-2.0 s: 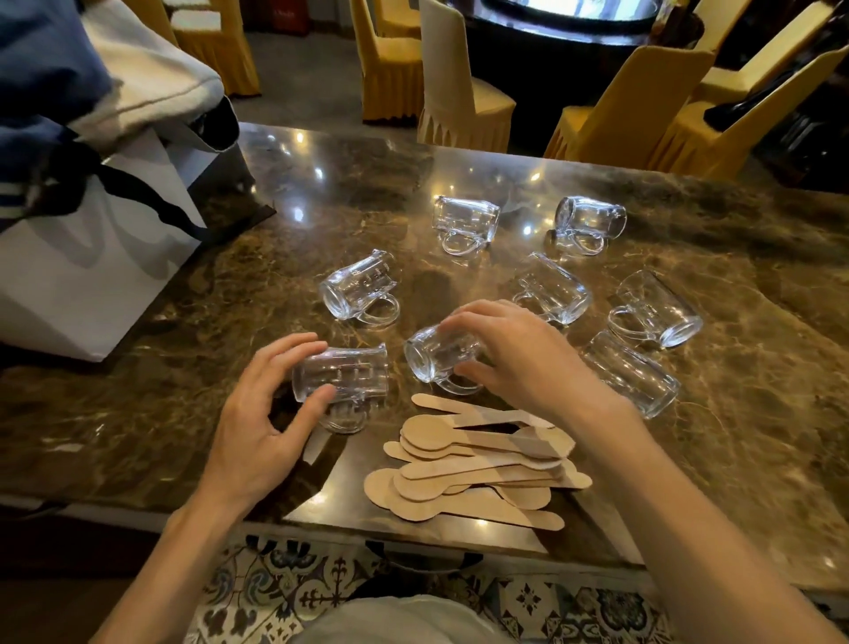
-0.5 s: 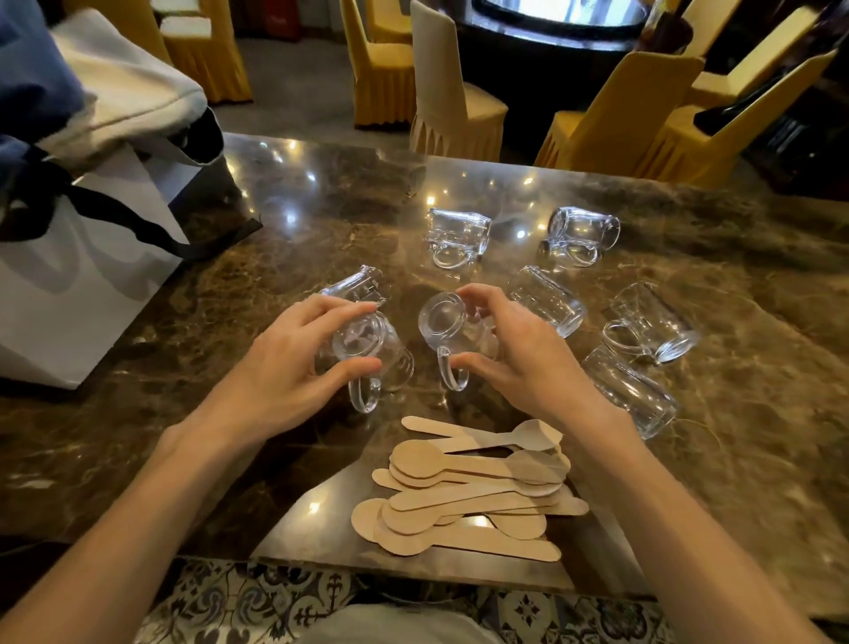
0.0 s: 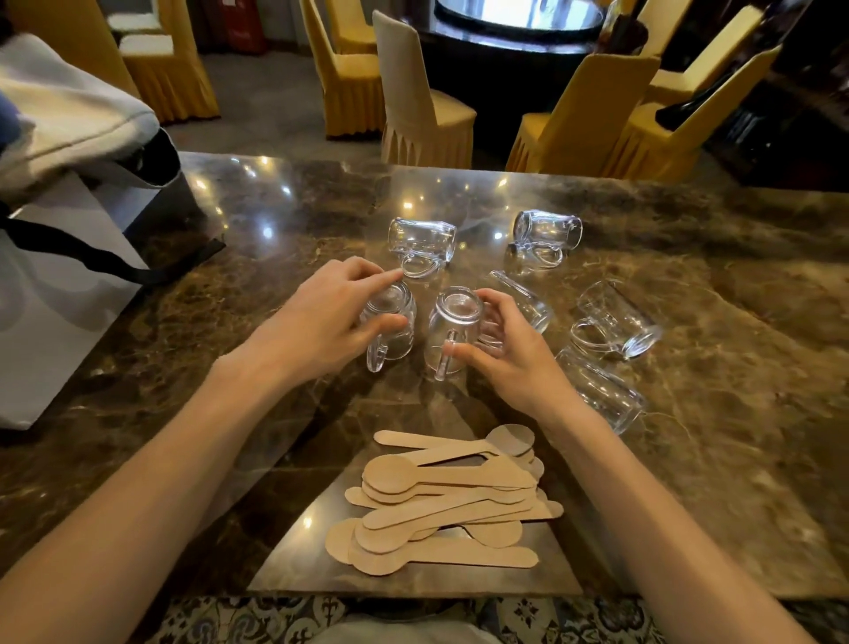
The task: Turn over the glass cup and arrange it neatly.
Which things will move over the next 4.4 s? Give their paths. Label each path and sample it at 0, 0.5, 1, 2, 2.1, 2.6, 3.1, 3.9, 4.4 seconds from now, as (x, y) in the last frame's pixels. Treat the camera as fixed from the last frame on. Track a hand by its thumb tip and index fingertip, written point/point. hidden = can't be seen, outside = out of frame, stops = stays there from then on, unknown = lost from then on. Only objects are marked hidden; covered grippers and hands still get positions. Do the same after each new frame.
small glass cup with handle: (317, 312) (317, 312) (317, 312) (317, 312) (317, 312) (310, 317) (313, 315) (322, 282) (380, 241)
small glass cup with handle: (422, 242) (422, 242) (422, 242) (422, 242) (422, 242) (421, 235) (423, 236) (419, 227) (445, 235)
left hand: (407, 316)/(406, 258) (416, 314)/(419, 258) (416, 318)/(417, 262) (345, 300)/(338, 265) (330, 307)/(322, 274) (319, 347)/(294, 292) (316, 347)/(289, 297) (324, 290)/(308, 237) (396, 237)/(388, 195)
right hand: (444, 349)/(466, 292) (444, 337)/(466, 284) (443, 339)/(456, 286) (465, 260)/(463, 232) (456, 248)/(461, 222) (429, 245)/(448, 209) (429, 257)/(441, 216) (420, 230)/(432, 190) (431, 229)/(448, 188)

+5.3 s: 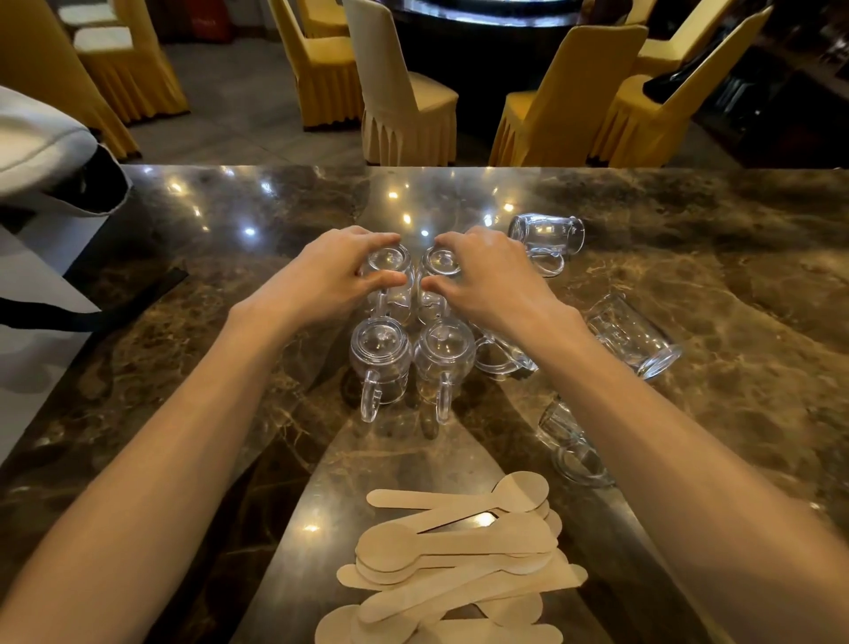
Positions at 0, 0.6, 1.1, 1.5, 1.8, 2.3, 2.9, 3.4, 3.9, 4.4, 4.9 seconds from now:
small glass cup with handle: (505, 349) (505, 349) (505, 349) (505, 349) (543, 343) (537, 344) (539, 333) (533, 306) (512, 297) (503, 294) (499, 290)
small glass cup with handle: (631, 337) (631, 337) (631, 337) (631, 337) (609, 334) (621, 336) (614, 316) (596, 291) (566, 296) (557, 298) (542, 294)
left hand: (405, 273)/(401, 226) (406, 280)/(400, 232) (425, 271)/(419, 230) (570, 329)/(561, 279) (549, 365)/(575, 311) (535, 349)/(570, 316) (542, 345)/(572, 301) (562, 314)/(542, 254) (537, 297)/(526, 247) (524, 287)/(521, 239) (517, 285)/(515, 237)
right hand: (416, 279)/(437, 243) (416, 280)/(434, 230) (434, 273)/(463, 225) (536, 299)/(558, 264) (596, 339)/(622, 297) (628, 364)/(661, 318) (623, 336)/(653, 287) (595, 299)/(621, 234) (566, 301)/(581, 223) (555, 300)/(568, 219) (541, 295)/(553, 220)

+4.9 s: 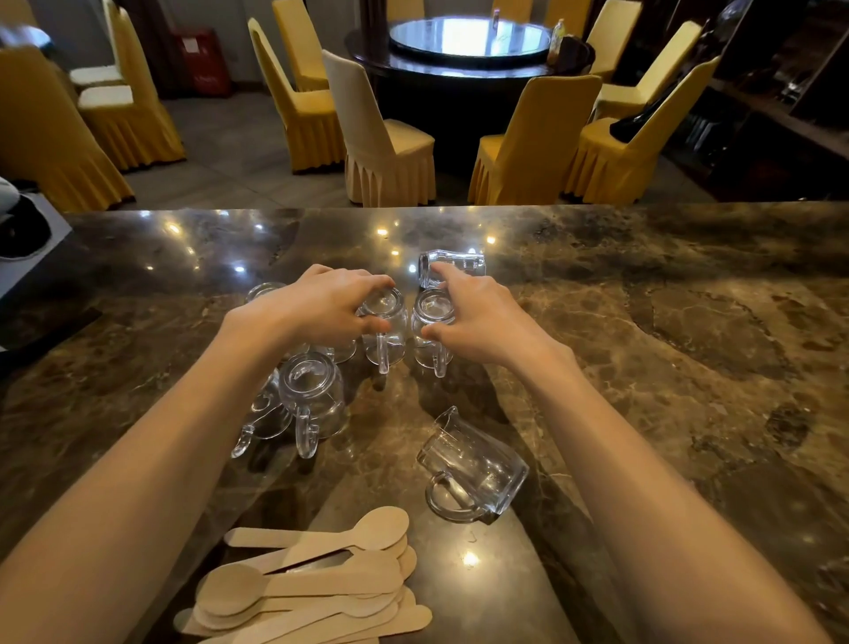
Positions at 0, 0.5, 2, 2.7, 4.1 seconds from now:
small glass cup with handle: (451, 267) (451, 267) (453, 270) (454, 216) (374, 384)
small glass cup with handle: (472, 463) (472, 463) (468, 460) (453, 430) (448, 397)
left hand: (393, 319)/(399, 273) (398, 318)/(398, 274) (441, 285)/(433, 252) (451, 222)/(443, 168) (393, 399)/(409, 327)
right hand: (418, 327)/(432, 256) (416, 328)/(436, 265) (470, 504)/(498, 434) (447, 454)/(476, 380) (412, 405)/(435, 340)

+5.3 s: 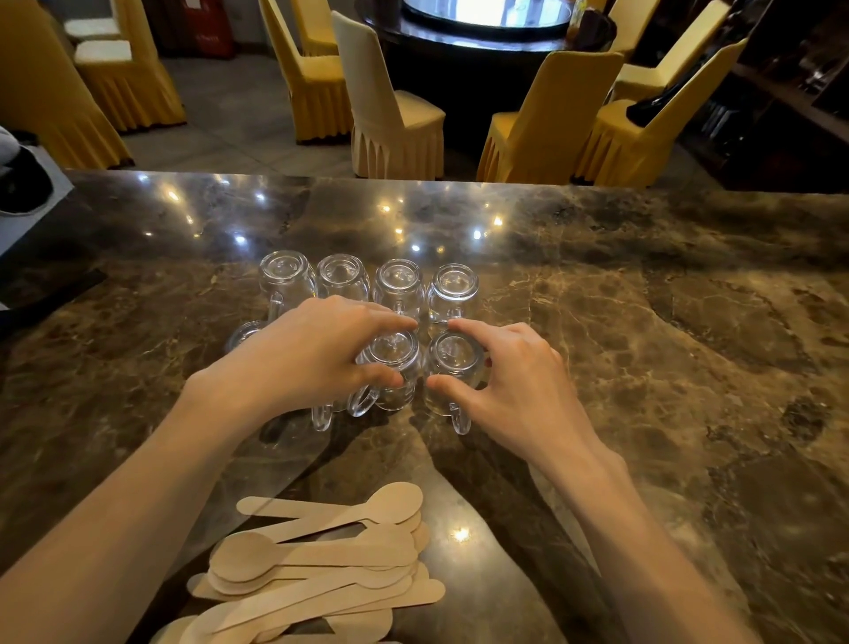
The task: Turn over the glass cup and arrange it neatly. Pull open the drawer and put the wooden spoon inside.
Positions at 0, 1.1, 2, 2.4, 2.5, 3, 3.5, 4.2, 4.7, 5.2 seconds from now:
left hand: (407, 378)/(426, 311) (210, 502)/(221, 468) (144, 560)/(185, 505) (141, 561)/(182, 503) (153, 556)/(190, 496) (167, 550)/(197, 490) (164, 549)/(194, 490) stops
right hand: (423, 376)/(446, 312) (418, 561)/(410, 531) outside outside outside outside outside outside unknown

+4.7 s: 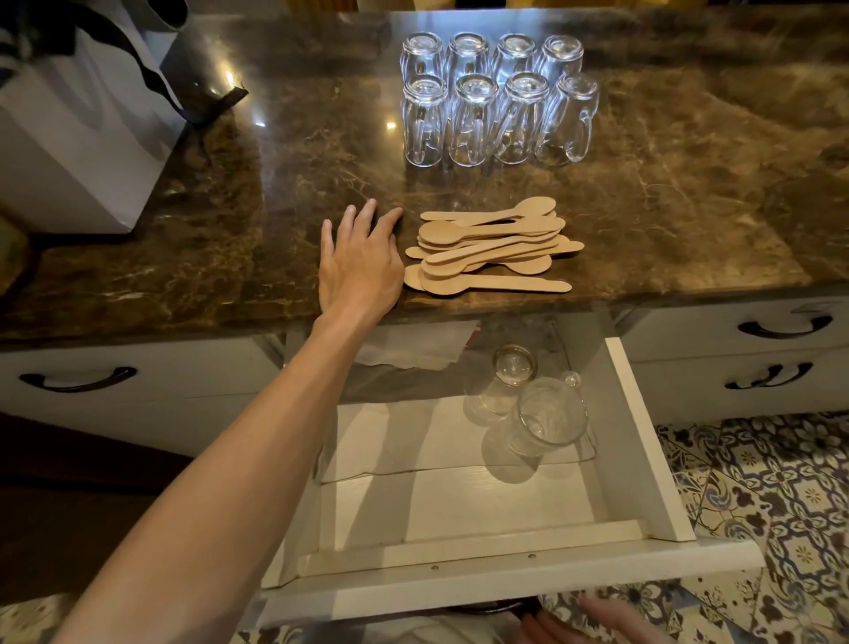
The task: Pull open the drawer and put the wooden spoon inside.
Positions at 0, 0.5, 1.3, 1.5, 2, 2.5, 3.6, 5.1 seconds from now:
bunch of wooden spoons: (491, 247) (491, 247) (480, 254) (478, 258) (477, 243) (474, 150) (467, 159) (486, 168)

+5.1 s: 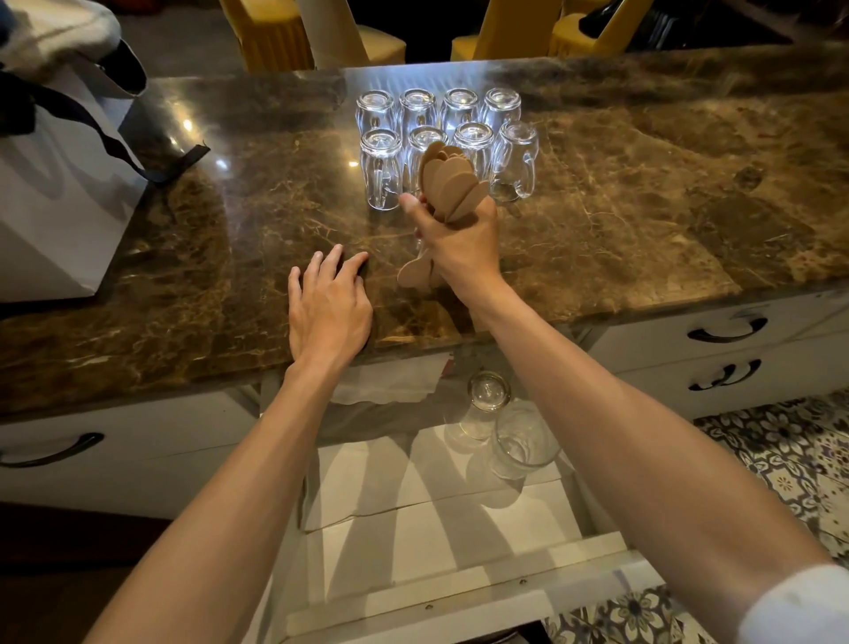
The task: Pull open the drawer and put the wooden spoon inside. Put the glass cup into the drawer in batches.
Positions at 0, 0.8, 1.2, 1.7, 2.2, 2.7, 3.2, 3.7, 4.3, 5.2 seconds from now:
small glass cup with handle: (423, 146) (423, 146) (423, 146) (423, 146) (423, 146) (423, 146) (423, 146) (423, 146) (423, 146) (428, 163)
bunch of wooden spoons: (443, 212) (456, 261) (419, 395) (409, 522) (457, 543) (523, 532) (523, 532) (522, 524) (531, 517) (531, 517)
left hand: (354, 272)/(357, 245) (356, 272)/(357, 248) (356, 272)/(358, 247) (355, 272)/(359, 250) (356, 273)/(360, 251) (356, 274)/(360, 250) (357, 274)/(359, 250) (357, 273)/(359, 250) (357, 274)/(358, 250) (382, 185)/(372, 171)
right hand: (410, 199)/(421, 215) (408, 260)/(420, 265) (374, 406)/(379, 377) (406, 543)/(403, 525) (443, 568)/(455, 544) (526, 539)/(516, 531) (533, 534)/(518, 528) (525, 530)/(513, 526) (466, 460)/(445, 445) (434, 178)/(446, 175)

